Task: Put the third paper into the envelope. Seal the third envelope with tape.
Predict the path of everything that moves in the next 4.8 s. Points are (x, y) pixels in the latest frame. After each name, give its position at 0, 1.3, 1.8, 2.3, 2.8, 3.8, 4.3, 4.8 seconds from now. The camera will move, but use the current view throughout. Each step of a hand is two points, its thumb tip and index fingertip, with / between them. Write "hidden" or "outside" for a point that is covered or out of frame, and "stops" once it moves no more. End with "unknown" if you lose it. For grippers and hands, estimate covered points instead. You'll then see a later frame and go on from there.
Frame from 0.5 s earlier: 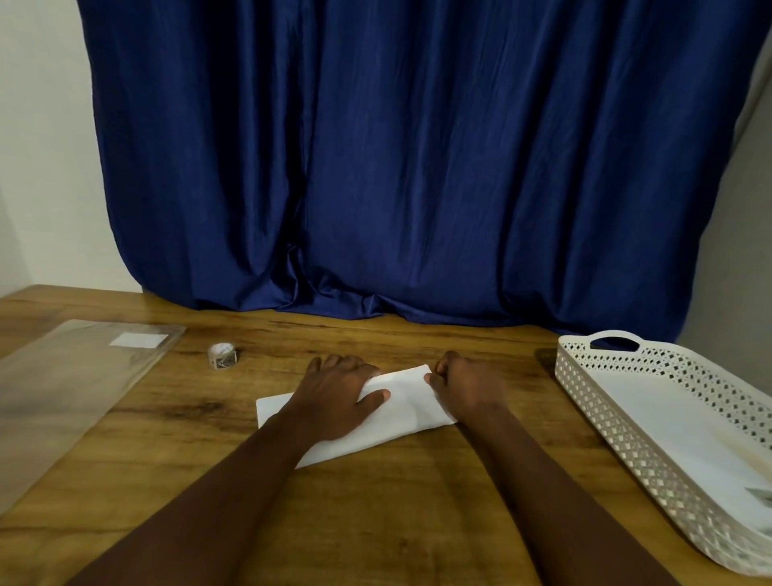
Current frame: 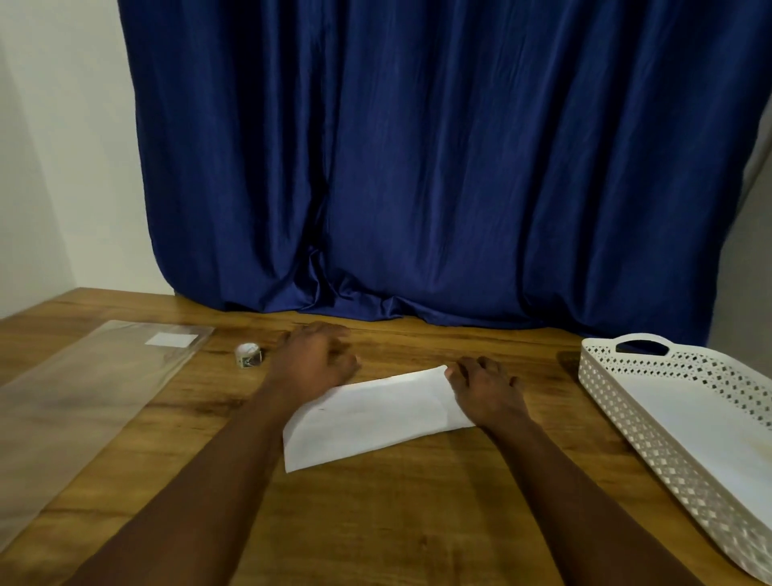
small roll of patterned tape: (249, 355) (392, 350) (400, 352) (377, 347) (299, 351) stops
small piece of patterned tape: hidden hidden (414, 353) (421, 345) (421, 342) (451, 392) (450, 406) (449, 405)
left hand: (358, 357)/(347, 335) (407, 365)/(394, 344) (408, 372)/(405, 340) (386, 364)/(383, 336) (304, 362)/(304, 342) (420, 443)/(436, 397) (426, 443)/(444, 391) (425, 441)/(446, 396)
right hand: (451, 365)/(461, 360) (411, 349)/(405, 343) (419, 345)/(413, 344) (427, 338)/(421, 339) (428, 342)/(427, 338) (449, 385)/(451, 385) (448, 400)/(451, 398) (446, 398)/(449, 396)

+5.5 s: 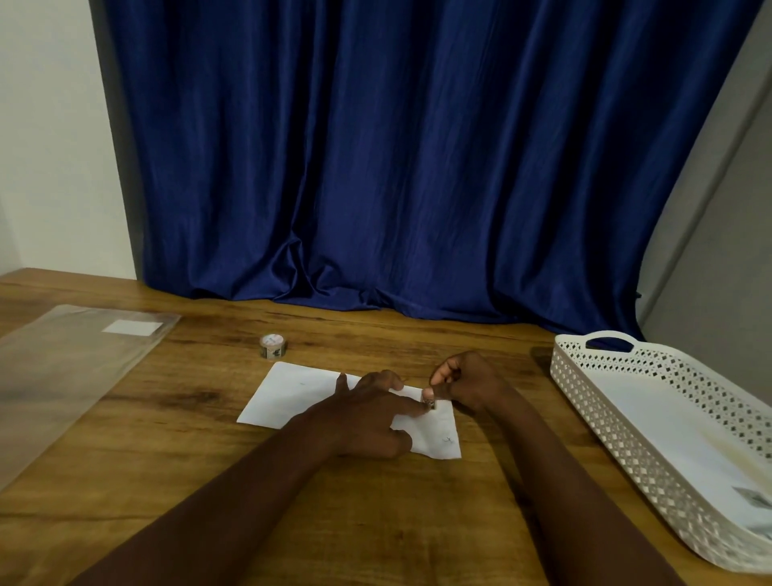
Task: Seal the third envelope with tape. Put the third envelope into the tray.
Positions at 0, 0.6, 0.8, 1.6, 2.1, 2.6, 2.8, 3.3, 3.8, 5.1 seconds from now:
white envelope: (352, 408) (352, 410) (352, 409) (351, 408) (351, 409) (352, 407) (353, 408) (371, 413) (497, 346) (703, 454)
small piece of patterned tape: (429, 402) (429, 403) (429, 401) (435, 403) (431, 401) (432, 400) (433, 400) (452, 408) (575, 386) outside
left hand: (408, 436)/(429, 400) (408, 438)/(428, 401) (407, 439)/(429, 399) (419, 433)/(437, 397) (419, 433)/(439, 400) (423, 435)/(437, 400) (424, 433)/(432, 386) (422, 460)/(419, 349) (448, 410)/(433, 326) (422, 426)/(410, 381)
right hand: (422, 397)/(433, 389) (414, 392)/(431, 383) (418, 387)/(430, 383) (428, 397)/(432, 385) (414, 389)/(430, 383) (418, 394)/(430, 381) (419, 385)/(430, 380) (412, 390)/(411, 377) (527, 349)/(531, 350) (493, 361)/(488, 363)

